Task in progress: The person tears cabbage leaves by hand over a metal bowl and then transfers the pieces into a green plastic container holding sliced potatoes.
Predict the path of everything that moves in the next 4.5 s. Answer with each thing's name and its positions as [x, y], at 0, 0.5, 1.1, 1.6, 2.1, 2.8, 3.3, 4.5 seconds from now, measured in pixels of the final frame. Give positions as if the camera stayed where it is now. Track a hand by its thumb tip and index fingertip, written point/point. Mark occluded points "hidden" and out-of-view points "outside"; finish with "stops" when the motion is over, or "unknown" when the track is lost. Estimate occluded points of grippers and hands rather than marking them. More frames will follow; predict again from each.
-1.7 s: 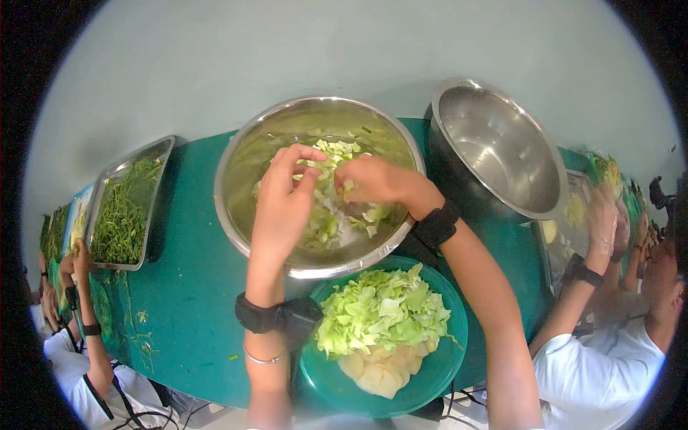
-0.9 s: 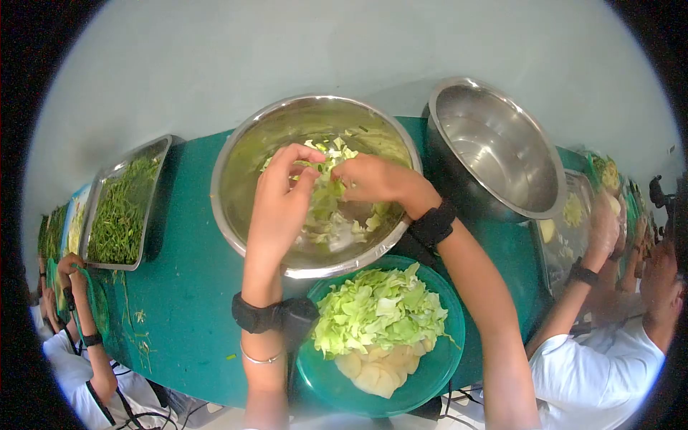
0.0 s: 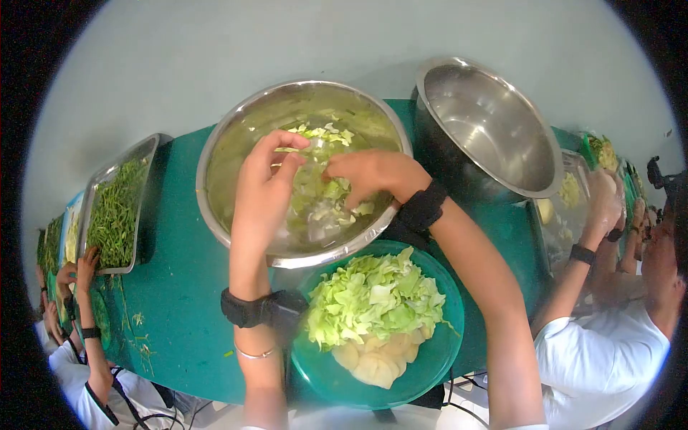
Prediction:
pale green cabbage leaf piece: hidden hidden hidden hidden [340, 186] [324, 164] [312, 165] [300, 170]
left hand: [293, 159]/[302, 144] [298, 163]/[301, 144] [298, 164]/[301, 147] [298, 161]/[305, 149] [301, 163]/[307, 151] [318, 164]/[312, 155] [309, 167]/[310, 157] [308, 168]/[303, 160]
right hand: [351, 201]/[328, 179] [323, 168]/[316, 161] [354, 180]/[333, 162] [371, 184]/[356, 177] [347, 189]/[342, 181] [332, 177]/[326, 160] [356, 165]/[343, 158] [343, 170]/[344, 161]

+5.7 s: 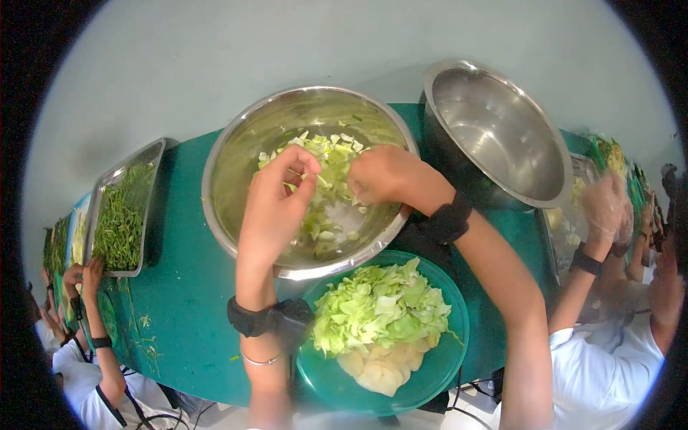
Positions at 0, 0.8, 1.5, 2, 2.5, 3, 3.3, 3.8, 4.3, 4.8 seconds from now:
pale green cabbage leaf piece: hidden hidden hidden [355, 200] [324, 177] [301, 172] [300, 171] hidden hidden hidden
pale green cabbage leaf piece: hidden hidden hidden hidden hidden hidden [345, 173] [322, 163] stops
right hand: [361, 187]/[361, 182] [366, 183]/[360, 173] [366, 207]/[361, 189] [359, 214]/[353, 206] [343, 190]/[342, 182] [356, 191]/[359, 185] [351, 175]/[353, 171] [332, 164]/[329, 157] [330, 169]/[331, 160] [337, 164]/[333, 155]

